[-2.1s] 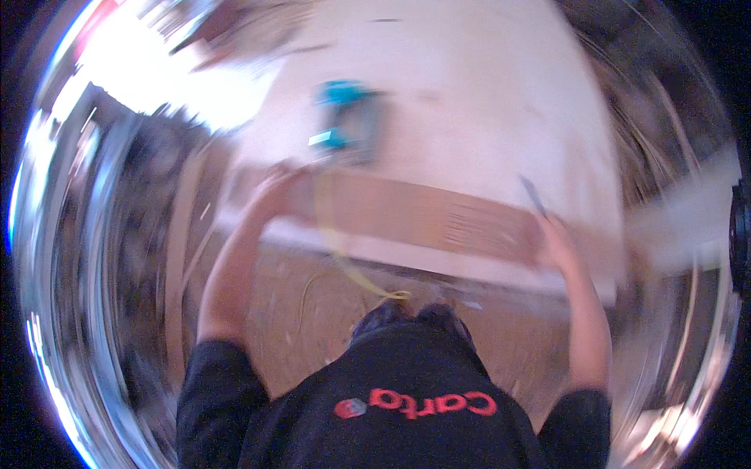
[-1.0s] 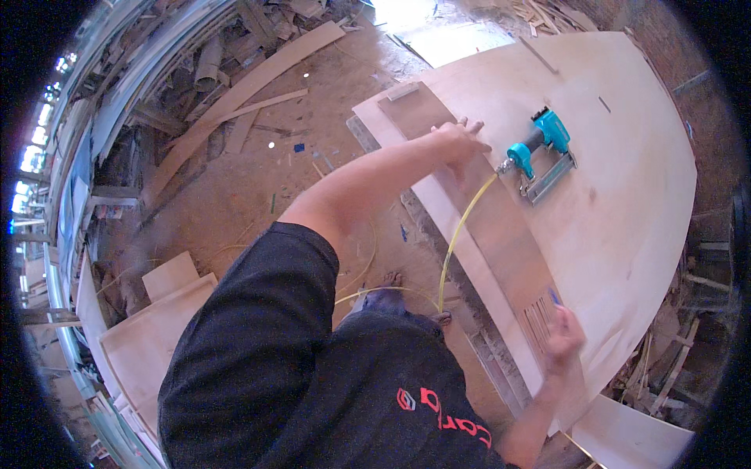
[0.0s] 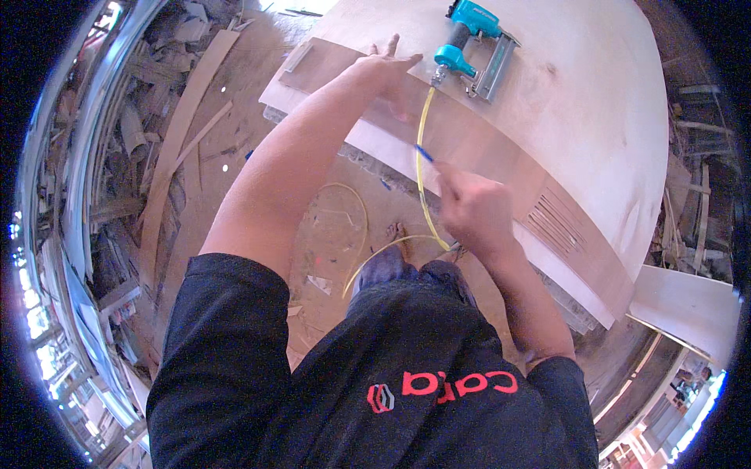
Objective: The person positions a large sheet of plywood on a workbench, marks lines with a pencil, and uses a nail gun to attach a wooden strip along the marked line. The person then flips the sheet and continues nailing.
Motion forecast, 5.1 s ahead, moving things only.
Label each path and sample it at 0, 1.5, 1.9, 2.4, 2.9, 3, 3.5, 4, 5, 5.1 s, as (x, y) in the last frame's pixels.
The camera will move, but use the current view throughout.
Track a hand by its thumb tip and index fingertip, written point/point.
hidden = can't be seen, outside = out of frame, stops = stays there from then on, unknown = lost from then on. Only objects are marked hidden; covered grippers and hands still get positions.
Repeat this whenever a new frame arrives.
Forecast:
long slotted plywood strip: (493, 164) (529, 196) (496, 175) (501, 200) (585, 303) (600, 301) (539, 183) (297, 188) (252, 104) (253, 99)
blue pencil: (426, 156) (629, 271) (584, 194) (587, 230) (632, 343) (628, 356) hidden hidden hidden hidden
yellow air hose: (421, 193) (421, 193) (421, 193) (421, 205) (386, 185) (398, 190) (408, 233) stops
left hand: (400, 124)/(422, 56) (348, 107)/(379, 47) (411, 128)/(385, 125) (436, 217)/(433, 223) (409, 204)/(402, 205) (433, 218)/(416, 207) outside outside (57, 186)/(76, 134) (64, 172)/(89, 122)
right hand: (448, 184)/(443, 172) (610, 288)/(622, 278) (552, 270)/(581, 207) (564, 293)/(586, 243) (595, 367)/(625, 348) (586, 374)/(620, 358) (517, 330)/(566, 285) (387, 313)/(394, 247) (251, 185)/(293, 149) (248, 182)/(289, 148)

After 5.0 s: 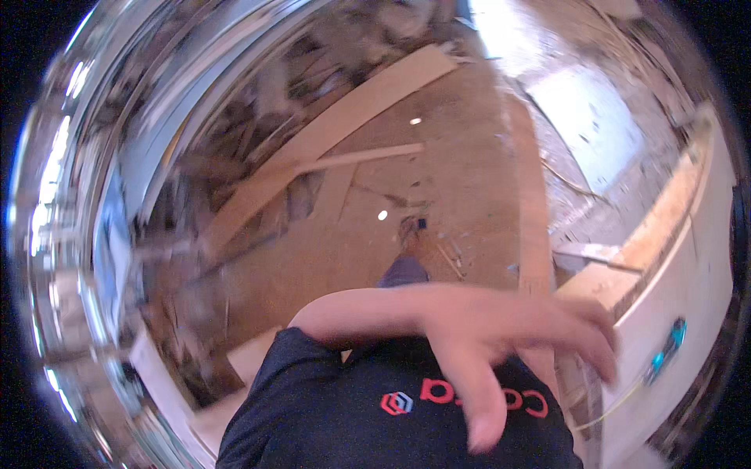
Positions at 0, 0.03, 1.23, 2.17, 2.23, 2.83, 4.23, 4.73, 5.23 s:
long slotted plywood strip: (534, 246) (535, 242) (574, 121) (650, 76) (650, 73) hidden (719, 169) hidden hidden
blue pencil: hidden hidden (618, 111) (685, 74) (686, 72) (702, 114) hidden (648, 77) hidden
left hand: (475, 452)/(596, 384) (488, 408)/(590, 339) (474, 53)/(468, 48) (616, 16)/(607, 7) (618, 16)/(610, 9) unknown
right hand: (512, 348)/(547, 327) (508, 341)/(544, 322) (590, 101)/(615, 118) (683, 85)/(684, 75) (687, 84)/(689, 75) (690, 96)/(699, 108) (629, 40)/(625, 41) (651, 79)/(647, 79) (617, 54)/(612, 51)

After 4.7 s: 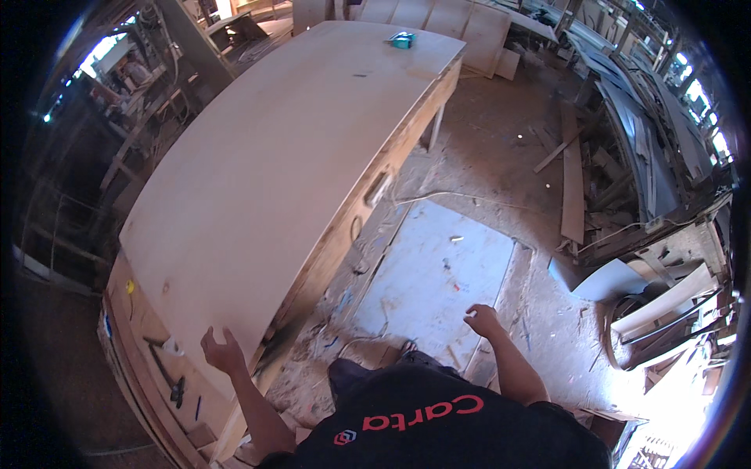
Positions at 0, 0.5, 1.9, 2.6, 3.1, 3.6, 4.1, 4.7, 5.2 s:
blue pencil: (469, 315) hidden hidden hidden (518, 213) hidden hidden hidden hidden
teal pneumatic nail gun: (401, 40) (401, 40) (401, 40) (401, 40) (401, 40) (401, 40) (401, 40) (407, 40) (470, 23)
short wooden stick: hidden hidden (400, 212) (191, 370) hidden hidden hidden hidden hidden
left hand: (223, 329)/(209, 329) (328, 165)/(323, 157) (397, 203)/(389, 215) (198, 369)/(195, 377) (370, 165)/(357, 161) (414, 105)/(405, 100) (431, 83)/(420, 78) (421, 85)/(404, 78) (433, 76)/(417, 69)
right hand: (464, 320)/(467, 314) (503, 336)/(507, 339) (499, 170)/(494, 170) (494, 196)/(493, 196) (518, 222)/(520, 223) (521, 137)/(522, 138) (477, 75)/(477, 75) (410, 47)/(403, 43) (473, 32)/(475, 33)

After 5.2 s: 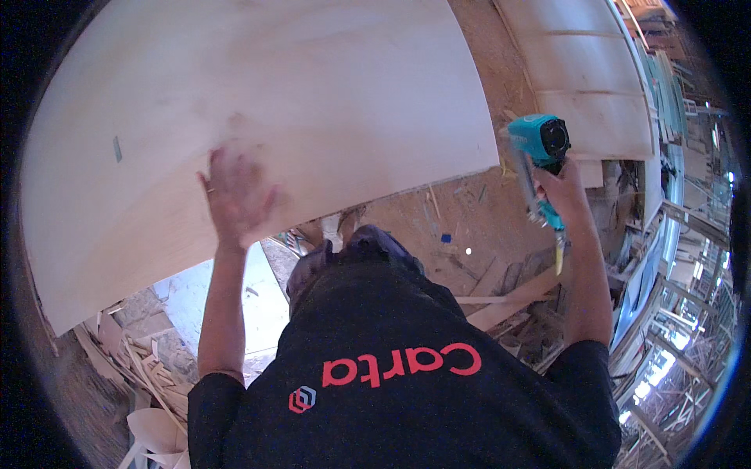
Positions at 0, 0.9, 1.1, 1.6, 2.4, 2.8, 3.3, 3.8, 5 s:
teal pneumatic nail gun: (537, 164) (492, 181) (492, 183) (490, 182) (477, 182) (468, 184) (429, 191) (390, 194) (333, 212)
right hand: (531, 163)/(535, 165) (482, 169)/(495, 181) (481, 171)/(493, 183) (477, 172)/(491, 182) (463, 177)/(475, 184) (457, 178)/(471, 178) (425, 188)/(435, 178) (397, 195)/(399, 166) (356, 206)/(364, 177)

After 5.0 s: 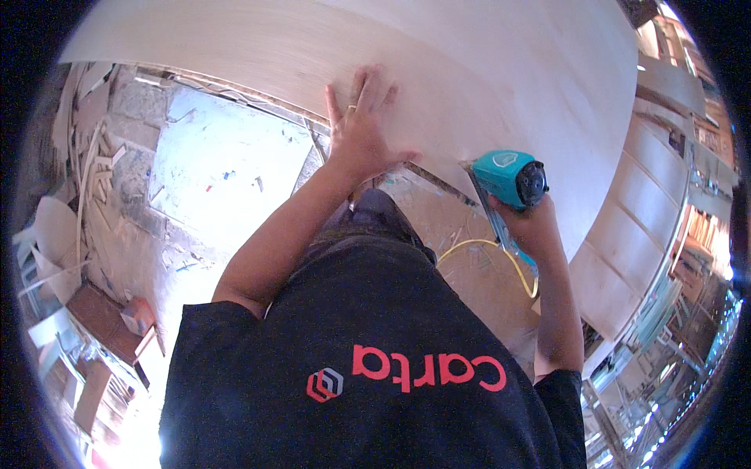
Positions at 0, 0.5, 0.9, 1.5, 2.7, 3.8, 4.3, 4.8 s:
teal pneumatic nail gun: (507, 193) (448, 152) (437, 172) (408, 156) (344, 111) (246, 65) (242, 62) (254, 62)
left hand: (416, 153)/(395, 85) (267, 82)/(258, 95) (276, 98)/(273, 110) (286, 102)/(287, 109) (181, 65)/(187, 82) (188, 63)/(195, 79) stops
right hand: (492, 199)/(500, 187) (427, 157)/(436, 146) (417, 160)/(428, 165) (392, 146)/(402, 161) (318, 114)/(343, 110) (223, 73)/(252, 66) (222, 69)/(249, 60) (232, 69)/(259, 61)

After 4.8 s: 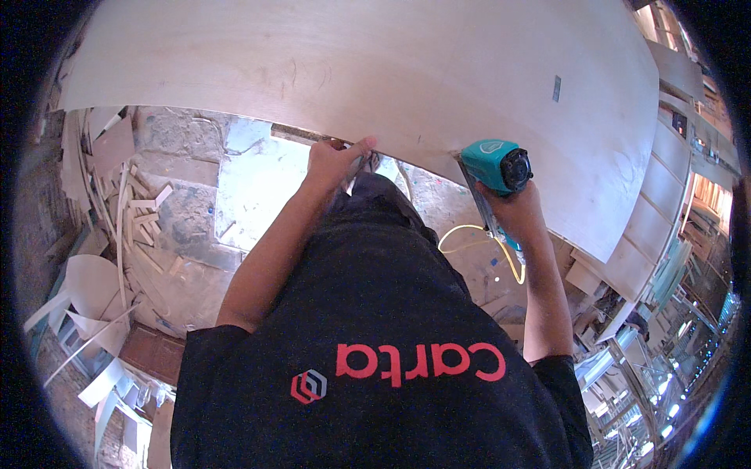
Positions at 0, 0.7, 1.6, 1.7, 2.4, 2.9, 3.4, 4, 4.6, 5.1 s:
teal pneumatic nail gun: (493, 182) (494, 78) (433, 56) (427, 57) (422, 55) (422, 52) (427, 52) (427, 53) stops
small gray strip of nails: (556, 88) (556, 88) (556, 88) (556, 88) (542, 82) (446, 49) (409, 41) (404, 42) (410, 38) hidden
left hand: (374, 142)/(359, 146) (432, 60)/(451, 92) (386, 24)/(398, 50) (385, 27)/(396, 51) (377, 36)/(400, 57) (367, 37)/(402, 48) (373, 38)/(411, 46) (375, 38)/(413, 43) (388, 49)/(400, 55) (390, 46)/(403, 54)
right hand: (477, 185)/(485, 173) (521, 78)/(522, 78) (389, 146)/(414, 136) (385, 148)/(408, 135) (531, 85)/(542, 88) (436, 69)/(438, 65) (403, 62)/(406, 61) (402, 72)/(406, 62) (407, 82)/(401, 60) (414, 205)/(404, 185)

